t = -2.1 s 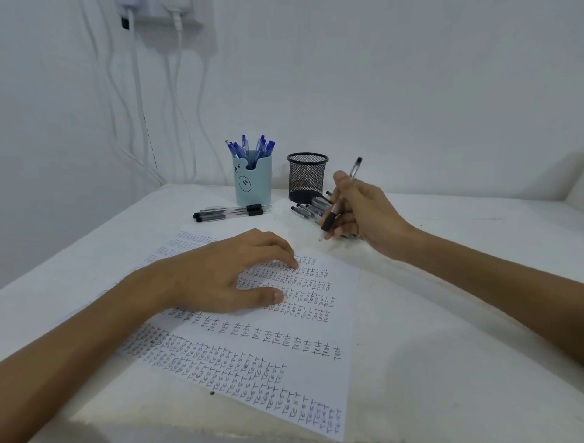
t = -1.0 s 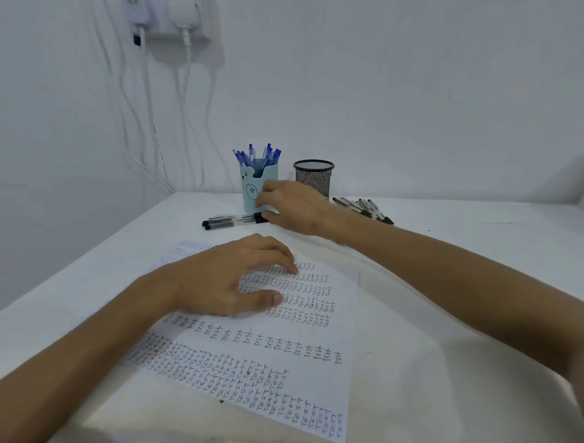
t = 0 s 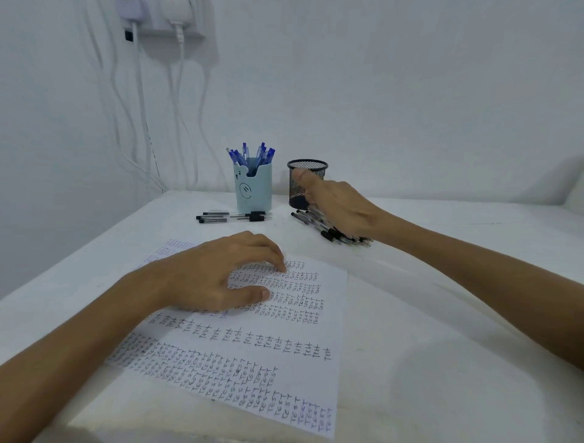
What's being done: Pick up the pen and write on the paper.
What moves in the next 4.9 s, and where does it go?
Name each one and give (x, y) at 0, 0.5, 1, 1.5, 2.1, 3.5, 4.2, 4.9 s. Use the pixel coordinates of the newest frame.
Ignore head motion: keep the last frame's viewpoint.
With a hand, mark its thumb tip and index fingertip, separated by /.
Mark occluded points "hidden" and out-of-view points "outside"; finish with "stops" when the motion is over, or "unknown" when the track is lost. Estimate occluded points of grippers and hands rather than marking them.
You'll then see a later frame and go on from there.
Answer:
black ballpoint pen: (312, 206) (330, 219) (336, 220) (332, 221) (333, 221) (343, 216) (306, 214) hidden
left hand: (272, 292)/(288, 269) (288, 305)/(300, 273) (286, 308)/(300, 273) (287, 307)/(301, 273) (287, 307)/(301, 274) (284, 300)/(299, 273) (279, 295)/(295, 273) (277, 294)/(290, 272)
right hand: (297, 167)/(319, 209) (310, 207)/(304, 242) (312, 251)/(318, 257) (310, 254)/(314, 258) (310, 250)/(317, 257) (319, 215)/(316, 225) (300, 219)/(317, 222) (261, 209)/(259, 208)

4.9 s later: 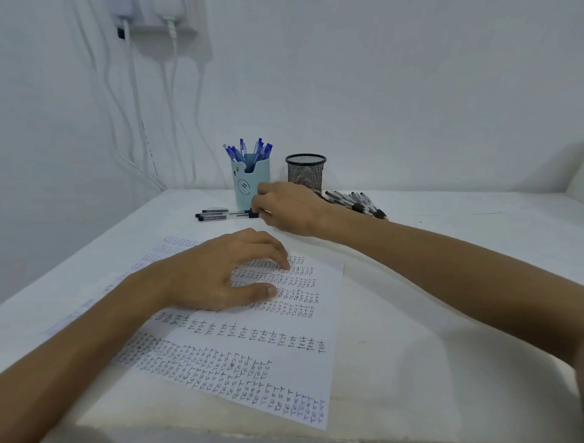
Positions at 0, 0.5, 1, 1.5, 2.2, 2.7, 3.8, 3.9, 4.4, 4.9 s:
black ballpoint pen: (230, 217) (234, 215) (278, 201) (321, 190) (324, 215) (321, 215) (323, 214) (323, 215) (324, 213) (324, 197)
left hand: (278, 289)/(290, 267) (264, 272)/(271, 264) (263, 272)/(271, 263) (271, 276)/(282, 257) (286, 296)/(298, 264) (285, 295)/(298, 264) (285, 295)/(297, 265) (285, 296)/(297, 265) (285, 295)/(297, 265) (271, 272)/(279, 254)
right hand: (260, 205)/(258, 204) (250, 210)/(249, 209) (260, 206)/(305, 212) (297, 189)/(322, 221) (303, 243)/(308, 252) (303, 247)/(309, 255) (304, 245)/(310, 253) (304, 245)/(310, 253) (304, 244)/(310, 251) (302, 203)/(314, 202)

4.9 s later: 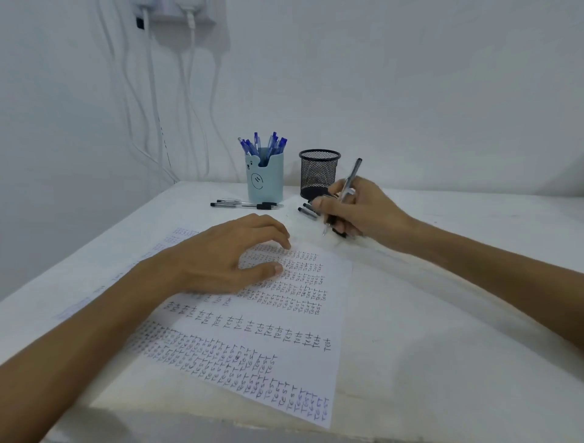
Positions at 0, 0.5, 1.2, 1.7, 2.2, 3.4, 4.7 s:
black ballpoint pen: (343, 194) (356, 181) hidden hidden hidden hidden hidden
black ballpoint pen: (243, 206) (243, 206) (243, 206) (242, 205) (261, 215) (321, 177) (340, 212)
left hand: (284, 266)/(292, 249) (270, 261)/(276, 247) (260, 255)/(265, 247) (250, 244)/(253, 242) (251, 245)/(254, 245) (277, 263)/(284, 250) (295, 283)/(302, 261)
right hand: (316, 199)/(328, 198) (345, 169)/(346, 197) (307, 178)/(315, 184) (261, 199)/(264, 201) (266, 209)/(268, 204) (303, 179)/(328, 205) (319, 244)/(324, 248)

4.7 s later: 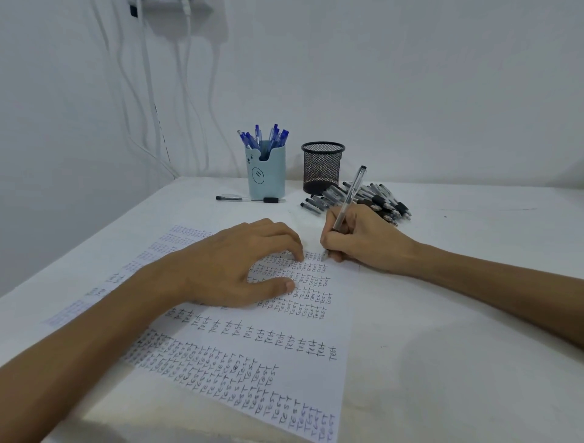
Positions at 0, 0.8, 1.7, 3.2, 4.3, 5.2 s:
black ballpoint pen: (249, 199) (249, 199) (249, 199) (249, 199) (248, 200) (318, 178)
left hand: (297, 282)/(305, 259) (297, 282)/(306, 260) (298, 282)/(305, 260) (265, 256)/(271, 244) (261, 254)/(266, 245) (268, 256)/(274, 247)
right hand: (323, 241)/(328, 245) (323, 238)/(329, 243) (325, 234)/(334, 236) (305, 209)/(324, 201) (268, 195)/(264, 187) (287, 186)/(335, 200)

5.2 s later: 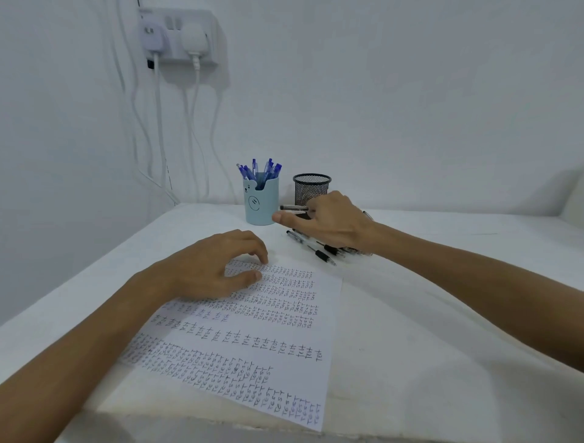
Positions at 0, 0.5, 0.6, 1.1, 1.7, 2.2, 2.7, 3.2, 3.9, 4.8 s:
black ballpoint pen: (305, 208) (338, 218) (340, 223) (340, 230) (333, 234) (332, 236) (332, 234) (332, 234) (338, 229) (337, 242)
left hand: (263, 274)/(268, 266) (287, 298)/(297, 276) (288, 300)/(298, 278) (285, 309)/(300, 285) (284, 310)/(300, 286) (285, 309)/(300, 285) (284, 309)/(300, 286) (285, 309)/(300, 285) (286, 306)/(301, 281) (270, 299)/(279, 269)
right hand: (280, 213)/(321, 225) (314, 214)/(311, 237) (311, 240)/(314, 249) (314, 251)/(311, 256) (313, 265)/(317, 270) (313, 268)/(317, 271) (312, 265)/(317, 270) (313, 264)/(318, 269) (318, 249)/(323, 259) (327, 223)/(316, 246)

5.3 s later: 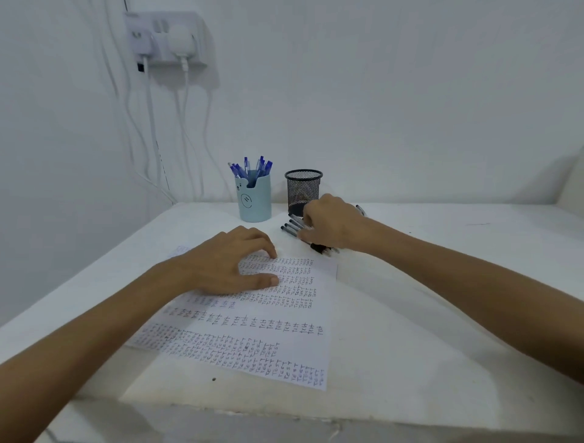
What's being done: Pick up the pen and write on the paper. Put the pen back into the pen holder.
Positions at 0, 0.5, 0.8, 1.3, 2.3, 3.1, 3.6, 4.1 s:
bunch of black pens: (306, 237) (306, 237) (321, 232) (325, 233) (336, 233) (332, 208) (342, 219) (374, 221)
bunch of black pens: (358, 214) (358, 214) (358, 226) (369, 225) (378, 221) (387, 191) (408, 206) (435, 213)
left hand: (279, 278)/(278, 260) (291, 240)/(278, 243) (311, 210)/(287, 235) (343, 207)/(307, 219) (369, 230)/(335, 221) (344, 214)/(337, 211) (347, 228)/(350, 231) (395, 230)/(380, 228)
right hand: (302, 230)/(314, 225) (311, 204)/(324, 210) (336, 202)/(364, 207) (342, 217)/(359, 212) (362, 223)/(372, 220) (359, 202)/(367, 200) (383, 211)/(394, 209) (408, 218)/(421, 214)

